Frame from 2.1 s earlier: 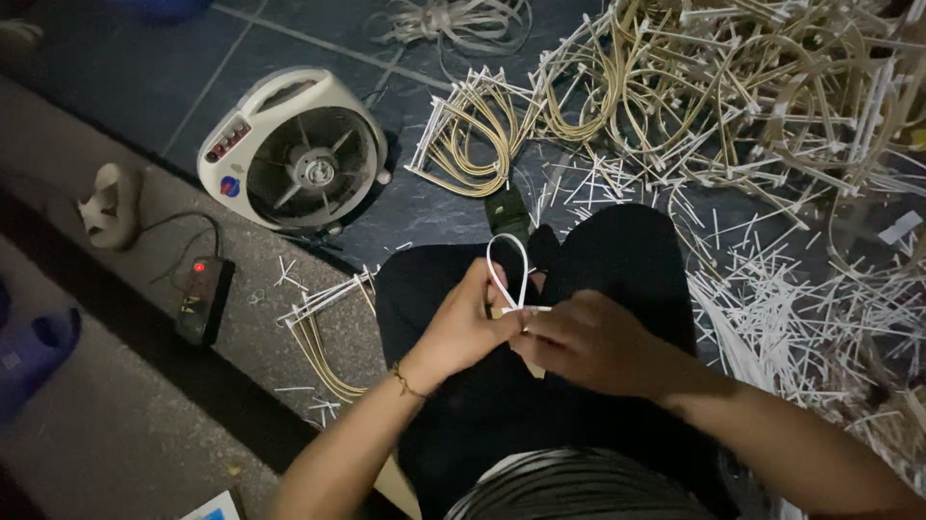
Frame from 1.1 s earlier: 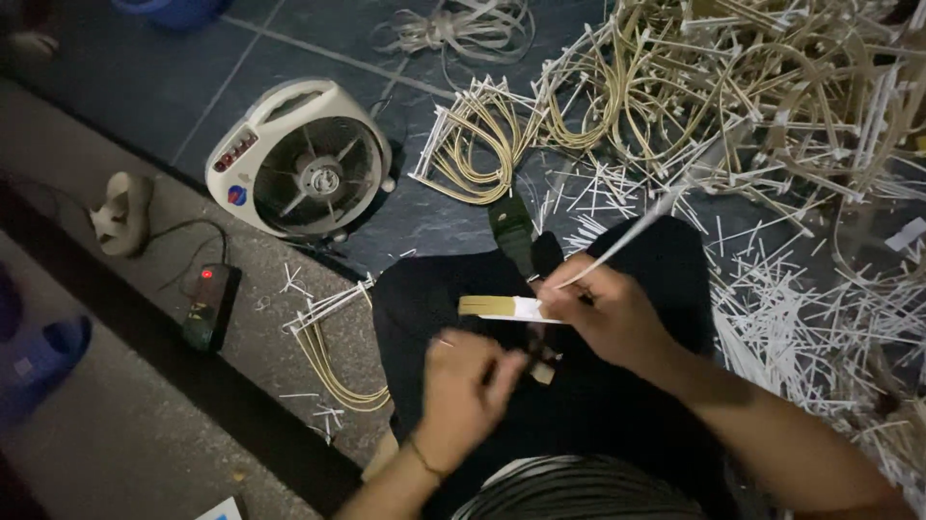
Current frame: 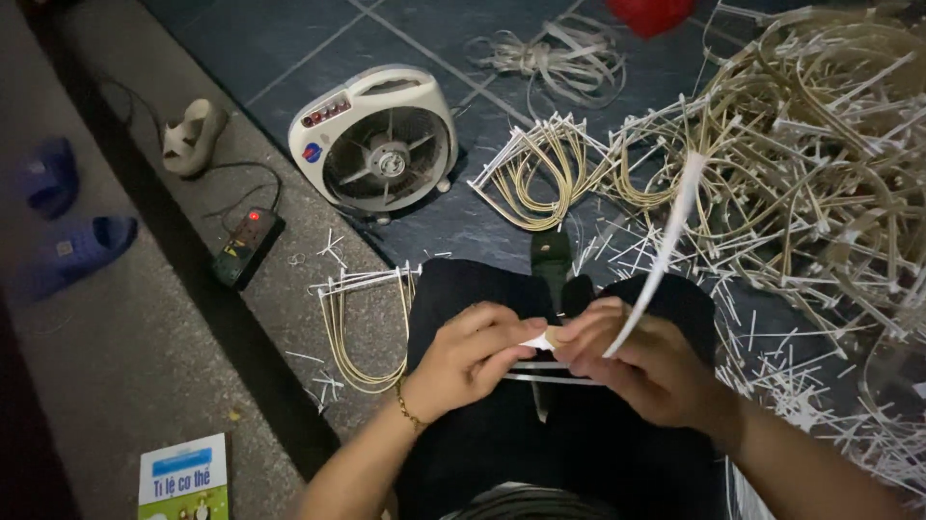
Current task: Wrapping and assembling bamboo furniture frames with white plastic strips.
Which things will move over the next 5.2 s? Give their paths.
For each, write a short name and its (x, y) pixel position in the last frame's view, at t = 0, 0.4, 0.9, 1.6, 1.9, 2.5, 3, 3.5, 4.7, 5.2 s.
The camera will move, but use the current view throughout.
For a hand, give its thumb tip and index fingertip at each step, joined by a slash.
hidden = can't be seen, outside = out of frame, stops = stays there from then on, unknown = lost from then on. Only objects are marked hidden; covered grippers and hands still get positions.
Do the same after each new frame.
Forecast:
U-shaped bamboo frame with white-wrapped crossbars: (550, 352) (536, 338) (396, 224) (314, 313) (373, 292) (437, 329) (440, 332) (415, 325) (376, 336) (444, 334)
white plastic strip: (658, 267) (691, 242) (208, 206) (262, 390) (358, 293) (397, 342) (395, 360) (389, 356) (407, 324) (408, 357)
left hand: (524, 352)/(536, 324) (489, 314)/(524, 274) (238, 271)/(242, 261) (315, 386)/(312, 364) (339, 368)/(346, 354) (390, 354)/(393, 349) (389, 357)/(393, 351) (388, 363)/(394, 356) (383, 357)/(406, 352) (397, 362)/(417, 356)
right hand: (586, 363)/(579, 363) (595, 297)/(583, 302) (589, 248)/(583, 239) (305, 393)/(304, 377) (406, 247)/(395, 243) (403, 350)/(389, 339) (405, 365)/(385, 357) (405, 368)/(387, 358) (415, 362)/(406, 350) (404, 375)/(408, 367)

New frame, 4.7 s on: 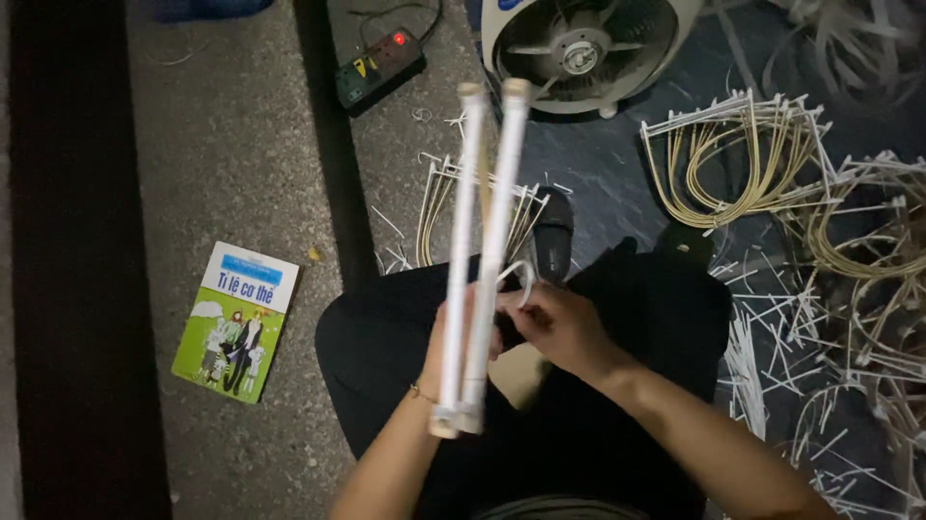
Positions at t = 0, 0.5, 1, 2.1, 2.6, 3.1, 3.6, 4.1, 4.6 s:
U-shaped bamboo frame with white-wrapped crossbars: (477, 260) (548, 294) (517, 267) (520, 268) (522, 264) (478, 275) (480, 314) (465, 244) (509, 217)
white plastic strip: (521, 272) (504, 306) (494, 310) (496, 309) (511, 298) (508, 301) (581, 259) (616, 279) (547, 242)
left hand: (477, 290)/(500, 292) (485, 296)/(507, 300) (481, 296)/(504, 297) (489, 305)/(505, 304) (492, 305)/(508, 309) (484, 304)/(508, 307) (486, 330)/(530, 338) (538, 302)/(549, 320) (498, 287)/(507, 289)
right hand: (510, 317)/(506, 299) (499, 335)/(507, 329) (506, 327)/(499, 312) (502, 329)/(496, 313) (500, 318)/(495, 315) (533, 298)/(524, 277) (599, 261)/(596, 263) (681, 306)/(670, 300) (675, 490)/(694, 470)

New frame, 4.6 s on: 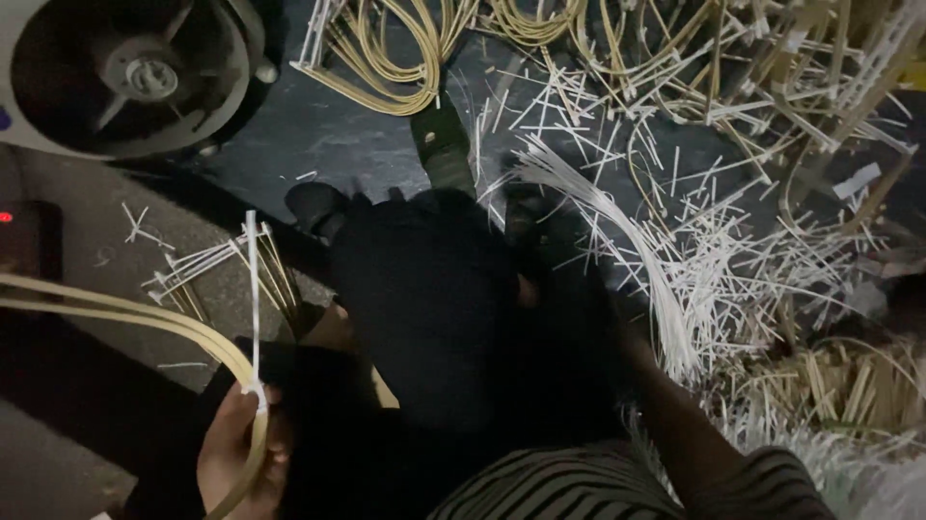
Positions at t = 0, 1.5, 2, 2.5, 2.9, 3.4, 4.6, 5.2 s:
U-shaped bamboo frame with white-wrapped crossbars: (181, 329) (101, 320) (316, 457) outside (282, 499) (304, 457) (286, 501) outside
white plastic strip: hidden hidden hidden (262, 23) (135, 442) (104, 314) (155, 439) (387, 468)
left hand: (243, 394)/(262, 379) (122, 469)/(170, 436) outside outside outside/(245, 518) (247, 490)/(266, 496) outside outside
right hand: (587, 327)/(588, 300) (584, 280)/(582, 265) (523, 190)/(530, 179) (287, 103)/(294, 104) (147, 480)/(130, 488) (254, 388)/(267, 381) (180, 512)/(177, 505) outside

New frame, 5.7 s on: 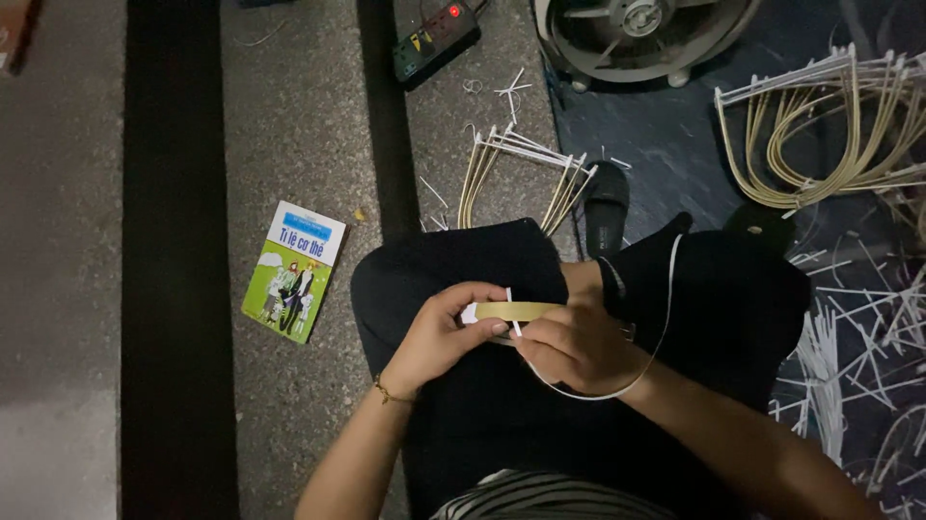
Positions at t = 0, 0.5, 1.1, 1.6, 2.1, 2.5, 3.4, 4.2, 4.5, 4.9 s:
U-shaped bamboo frame with white-wrapped crossbars: (530, 315) (517, 313) (565, 324) (525, 323) (546, 328) (566, 326) (556, 326) (565, 329) (549, 333) (561, 335)
white plastic strip: (648, 368) (646, 368) (526, 217) (585, 230) (594, 368) (581, 206) (568, 417) (574, 213) (554, 275) (634, 301)
left hand: (502, 327)/(506, 300) (508, 324)/(510, 297) (515, 324)/(520, 302) (512, 327)/(518, 310) (524, 339)/(530, 318) (524, 334)/(530, 312) (524, 340)/(533, 320) (524, 341)/(535, 318) (528, 344)/(534, 330) (531, 351)/(537, 332)
right hand: (519, 355)/(521, 348) (519, 345)/(517, 337) (508, 264)/(530, 274) (543, 322)/(548, 314) (526, 306)/(533, 308) (557, 219)/(561, 237) (543, 387)/(544, 374) (577, 221)/(579, 226) (544, 381)/(527, 369) (542, 294)/(543, 307)

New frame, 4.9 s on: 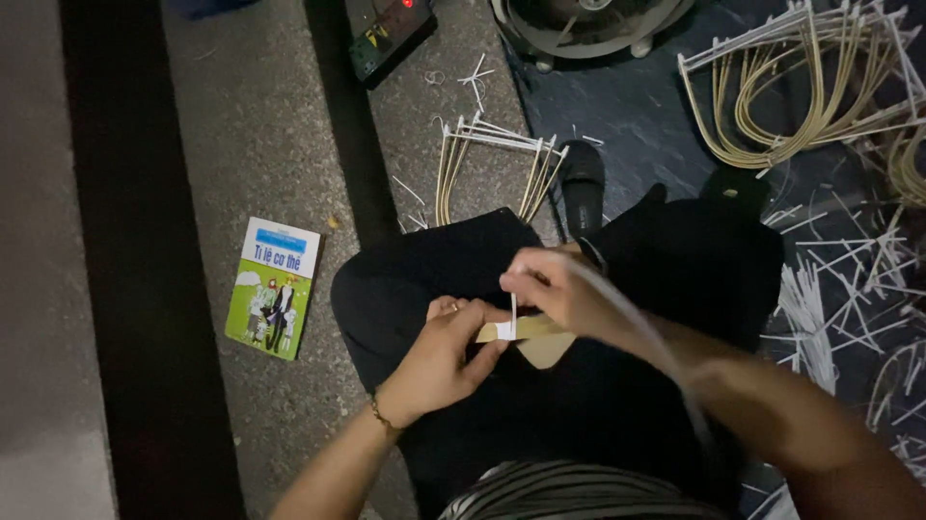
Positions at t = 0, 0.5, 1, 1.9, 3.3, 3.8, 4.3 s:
U-shaped bamboo frame with white-wrapped crossbars: (532, 329) (538, 317) (533, 267) (371, 223) (437, 222) (458, 226) (482, 197)
white plastic strip: (600, 286) (582, 295) (540, 197) (519, 216) (559, 240) (570, 209) (583, 178)
left hand: (504, 349)/(508, 328) (488, 328)/(505, 300) (446, 258)/(457, 242) (406, 278)/(428, 274) (467, 282)/(484, 297) (472, 272)/(490, 281) (468, 265)/(485, 270)
right hand: (510, 290)/(514, 302) (483, 276)/(501, 290) (526, 233)/(511, 219) (735, 192)/(723, 184) (466, 266)/(465, 254) (485, 255)/(476, 233) (499, 310)/(478, 297)

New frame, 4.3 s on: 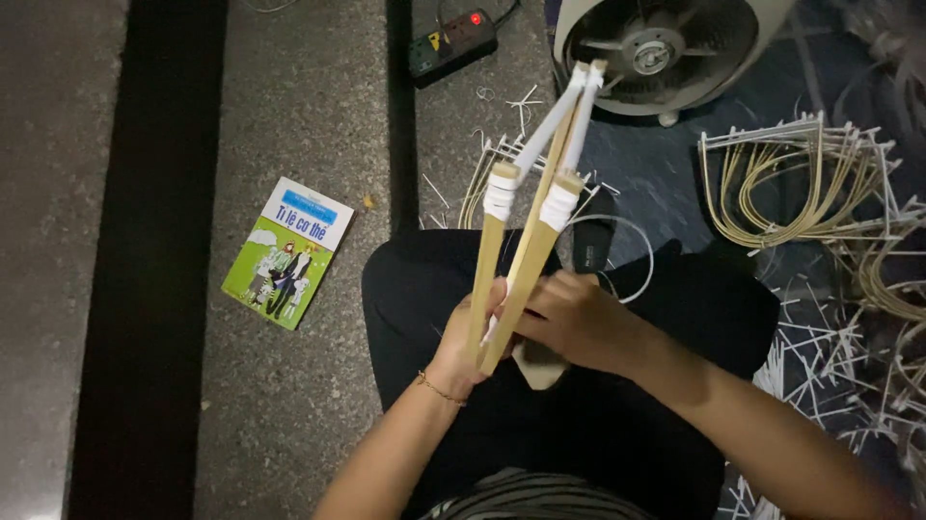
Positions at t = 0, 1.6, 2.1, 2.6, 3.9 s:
U-shaped bamboo frame with white-wrapped crossbars: (528, 224) hidden outside outside outside
white plastic strip: (637, 231) hidden (838, 365) outside (668, 485)
right hand: (524, 332)/(507, 314) outside outside outside outside

